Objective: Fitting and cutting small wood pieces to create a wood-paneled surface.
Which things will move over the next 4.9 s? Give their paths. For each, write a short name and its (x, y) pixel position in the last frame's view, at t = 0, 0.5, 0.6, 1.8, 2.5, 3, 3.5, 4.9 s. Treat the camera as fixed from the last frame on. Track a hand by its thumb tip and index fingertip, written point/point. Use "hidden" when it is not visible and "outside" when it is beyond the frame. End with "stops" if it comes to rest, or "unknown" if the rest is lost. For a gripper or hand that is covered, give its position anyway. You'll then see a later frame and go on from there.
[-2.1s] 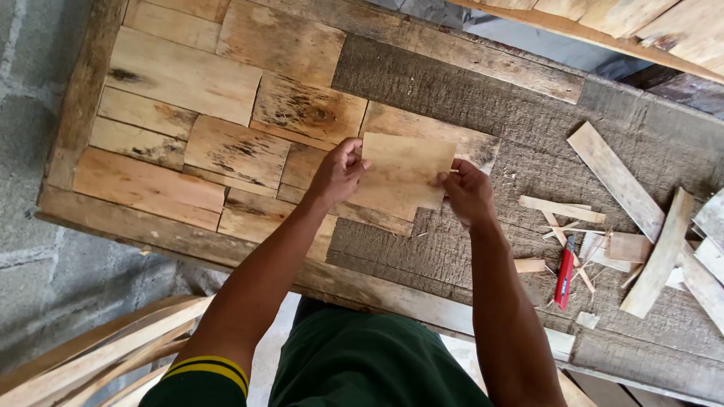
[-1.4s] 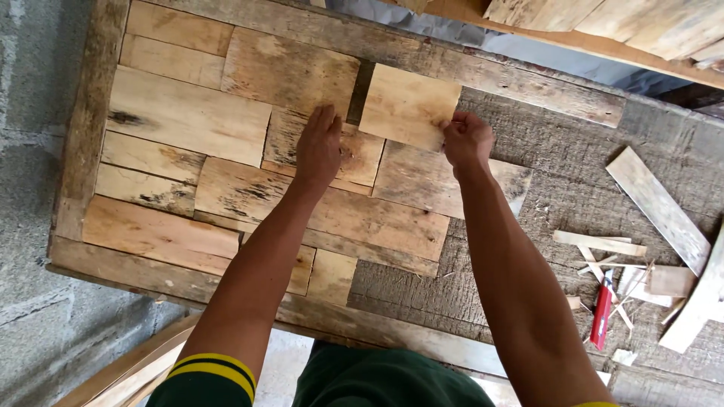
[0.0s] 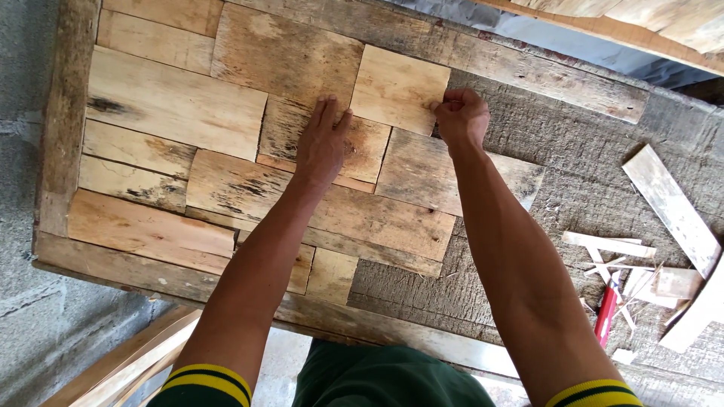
left hand: (330, 133)/(348, 109) (329, 133)/(347, 110) (329, 134)/(347, 110) (388, 179)/(383, 142) (393, 183)/(392, 151) (399, 183)/(396, 150) (450, 227)/(441, 182) (570, 327)/(566, 281)
right hand: (433, 106)/(443, 100) (432, 105)/(444, 101) (431, 106)/(444, 102) (522, 199)/(551, 188) (504, 213)/(534, 199) (508, 216)/(545, 201) (605, 317)/(635, 308) outside

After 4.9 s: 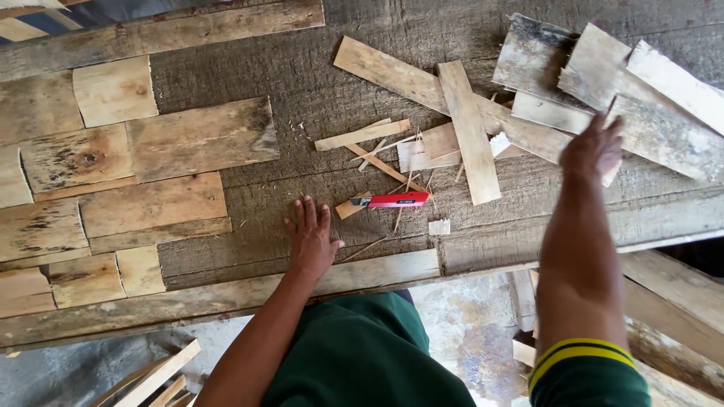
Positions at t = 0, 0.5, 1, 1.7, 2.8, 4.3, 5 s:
grey-brown rectangular veneer piece: (667, 138) (628, 134) (585, 129) (305, 260) (226, 255) (210, 269) (233, 261)
red utility knife: (396, 200) (396, 200) (396, 200) (396, 200) (396, 200) (396, 200) (377, 195)
left hand: (342, 243)/(324, 204) (339, 239)/(322, 199) (329, 247)/(314, 209) (229, 279)/(225, 265) (144, 281)/(141, 272) (120, 298)/(130, 288) (170, 281)/(163, 286)

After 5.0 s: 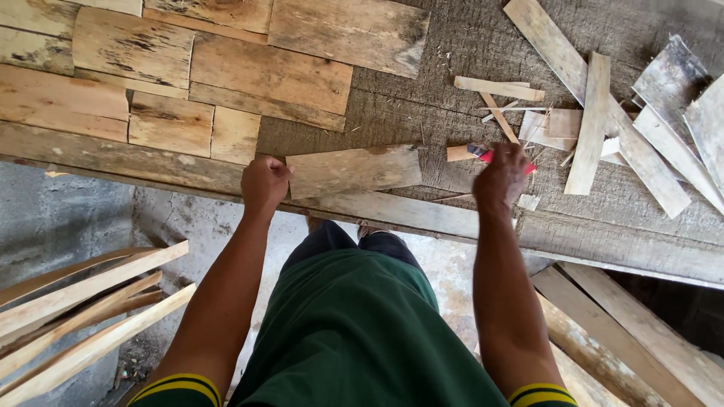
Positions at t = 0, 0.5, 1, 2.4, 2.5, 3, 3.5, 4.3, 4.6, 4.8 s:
grey-brown rectangular veneer piece: (354, 171) (356, 173) (354, 174) (354, 171) (354, 170) (357, 172) (357, 172) (325, 162) stops
red utility knife: (503, 159) (501, 152) (429, 175) (426, 173) (428, 178) (479, 160) (501, 162) stops
left hand: (293, 167)/(281, 169) (402, 175)/(408, 159) (402, 179)/(411, 156) (400, 179)/(411, 153) (398, 175)/(412, 152) (380, 165)/(385, 140) (285, 187)/(286, 182) (261, 157)/(258, 150) stops
right hand: (496, 169)/(487, 149) (495, 169)/(493, 170) (430, 194)/(434, 164) (432, 204)/(433, 166) (436, 207)/(436, 171) (473, 188)/(476, 154) (453, 173)/(448, 165) (395, 182)/(401, 179) stops

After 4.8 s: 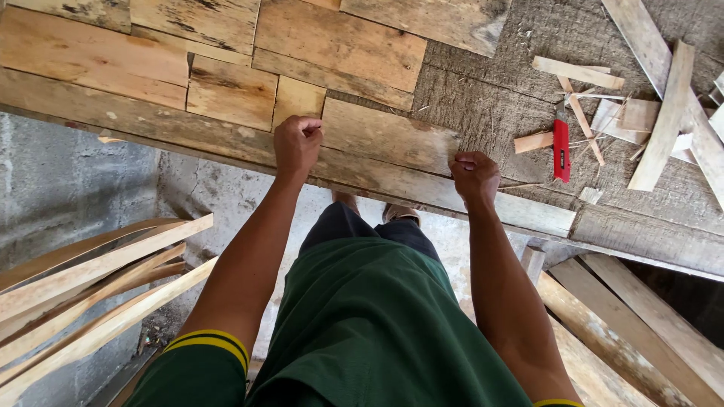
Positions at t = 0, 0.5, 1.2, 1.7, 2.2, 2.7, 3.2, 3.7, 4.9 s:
thin orange wood strip: (581, 119) (581, 119) (581, 119) (581, 119) (581, 119) (581, 119) (581, 119) (581, 119) (626, 139)
left hand: (321, 128)/(318, 122) (322, 128)/(314, 120) (320, 127)/(314, 122) (319, 128)/(314, 122) (320, 128)/(314, 122) (320, 128)/(314, 122) (317, 124)/(316, 122) (349, 150)/(348, 141) (393, 159)/(385, 149)
right hand: (453, 162)/(459, 159) (452, 160)/(459, 159) (461, 161)/(460, 159) (458, 163)/(458, 159) (459, 160)/(458, 158) (461, 159)/(459, 158) (474, 160)/(469, 158) (477, 168)/(471, 165) (683, 182)/(677, 178)

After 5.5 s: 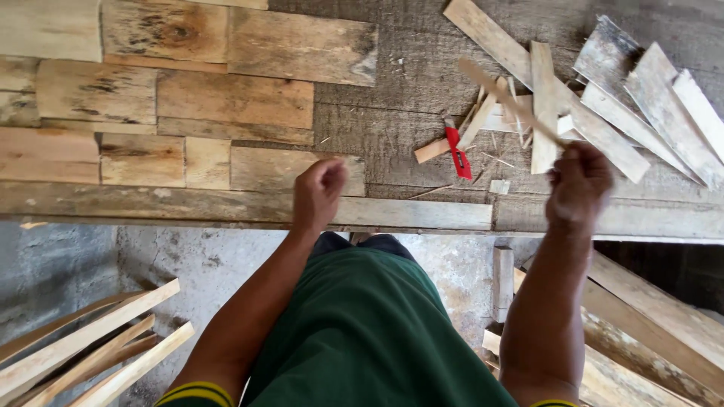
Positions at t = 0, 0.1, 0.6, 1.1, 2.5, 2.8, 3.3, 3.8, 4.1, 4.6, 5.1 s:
thin orange wood strip: (512, 104) (455, 116) (363, 200) (306, 166) (534, 101) (612, 91) (599, 100) (585, 109) stops
long pale veneer slat: (544, 107) (544, 107) (544, 107) (544, 107) (544, 107) (544, 107) (599, 101) (466, 111) (388, 154) (310, 164) (305, 159)
left hand: (343, 171)/(340, 162) (348, 162)/(341, 149) (358, 189)/(361, 181) (278, 166)/(279, 169) (364, 168)/(360, 170) (388, 168)/(381, 168) (394, 171)/(386, 170) (390, 176)/(385, 161) (315, 176)/(316, 164) (239, 159)/(233, 152) (232, 160)/(222, 144)
right hand: (568, 150)/(571, 146) (521, 150)/(522, 146) (364, 165)/(355, 144) (360, 181)/(358, 166) (537, 151)/(539, 149) (569, 140)/(598, 149) (562, 160)/(565, 153) (421, 161)/(419, 157) (412, 158)/(412, 149) (378, 171)/(380, 171) (375, 171)/(380, 172)

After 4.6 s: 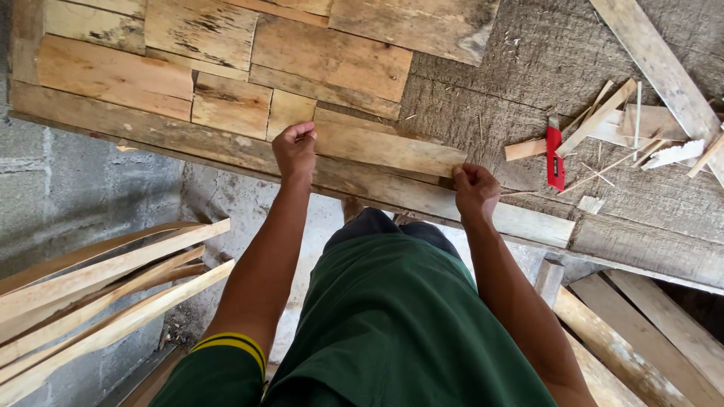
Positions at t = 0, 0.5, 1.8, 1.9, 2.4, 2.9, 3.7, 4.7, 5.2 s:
long pale veneer slat: (389, 149) (387, 144) (454, 142) (458, 141) (469, 141) (468, 141) (496, 121) (490, 127) (499, 123)
left hand: (316, 131)/(312, 124) (310, 132)/(303, 114) (407, 158)/(402, 144) (410, 156)/(406, 144) (423, 159)/(420, 150) (419, 155)/(408, 145) (435, 137)/(443, 135) (427, 144)/(431, 142) (435, 145)/(444, 142)
right hand: (458, 167)/(459, 167) (454, 166)/(458, 168) (472, 94)/(505, 82) (472, 96)/(501, 82) (474, 104)/(503, 82) (474, 102)/(503, 80) (478, 85)/(503, 69) (494, 84)/(507, 68) (457, 105)/(479, 83)

